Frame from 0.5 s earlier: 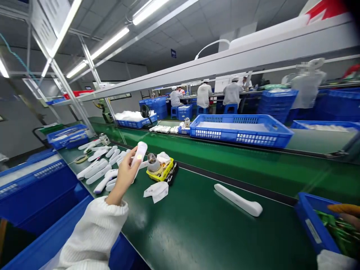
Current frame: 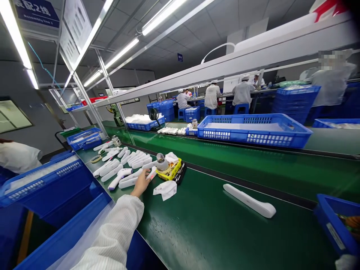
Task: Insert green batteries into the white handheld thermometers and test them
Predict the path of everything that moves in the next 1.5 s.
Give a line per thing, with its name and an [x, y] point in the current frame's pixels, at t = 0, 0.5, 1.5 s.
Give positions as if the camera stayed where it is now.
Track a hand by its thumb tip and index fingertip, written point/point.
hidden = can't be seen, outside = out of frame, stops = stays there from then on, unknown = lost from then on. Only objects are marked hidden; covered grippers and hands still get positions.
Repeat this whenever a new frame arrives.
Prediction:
white handheld thermometer: [249, 200] [249, 200] [231, 157]
left hand: [153, 175]/[151, 172] [189, 170]/[192, 167] [224, 140]/[239, 149]

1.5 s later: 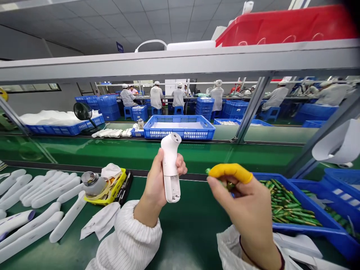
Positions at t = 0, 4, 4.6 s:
white handheld thermometer: hidden [289, 242] [272, 245]
left hand: [164, 147]/[177, 156] [257, 257]/[273, 257] [238, 245]/[257, 245]

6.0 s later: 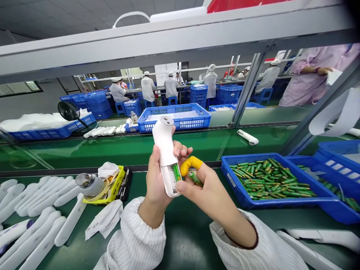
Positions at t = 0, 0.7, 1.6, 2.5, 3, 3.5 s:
white handheld thermometer: [168, 156] [177, 154] [161, 146] [46, 267] outside outside
pair of green batteries: [184, 175] [191, 162] hidden hidden hidden hidden
left hand: [158, 140]/[176, 140] [174, 149]/[175, 139] [174, 150]/[140, 122] [52, 265]/[46, 257] [92, 208]/[88, 207] [200, 164]/[202, 160]
right hand: [175, 177]/[180, 173] [189, 165]/[187, 157] [208, 154]/[202, 151] unknown

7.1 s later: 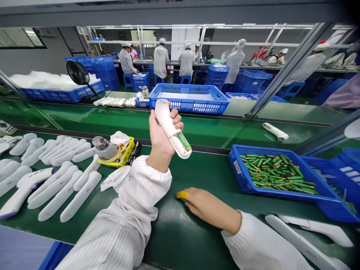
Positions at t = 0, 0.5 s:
green battery: [190, 180] [195, 150]
left hand: [155, 108]/[169, 105] [159, 107]/[180, 110]
right hand: [188, 200]/[181, 199] [193, 150]/[193, 143]

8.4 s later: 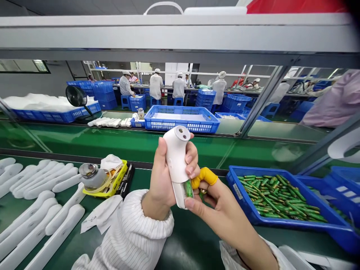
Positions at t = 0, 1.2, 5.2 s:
white handheld thermometer: [179, 165] [188, 155] [136, 149]
left hand: [161, 132]/[191, 138] [173, 137]/[190, 138] unknown
right hand: [182, 196]/[189, 191] [202, 178]/[203, 165] unknown

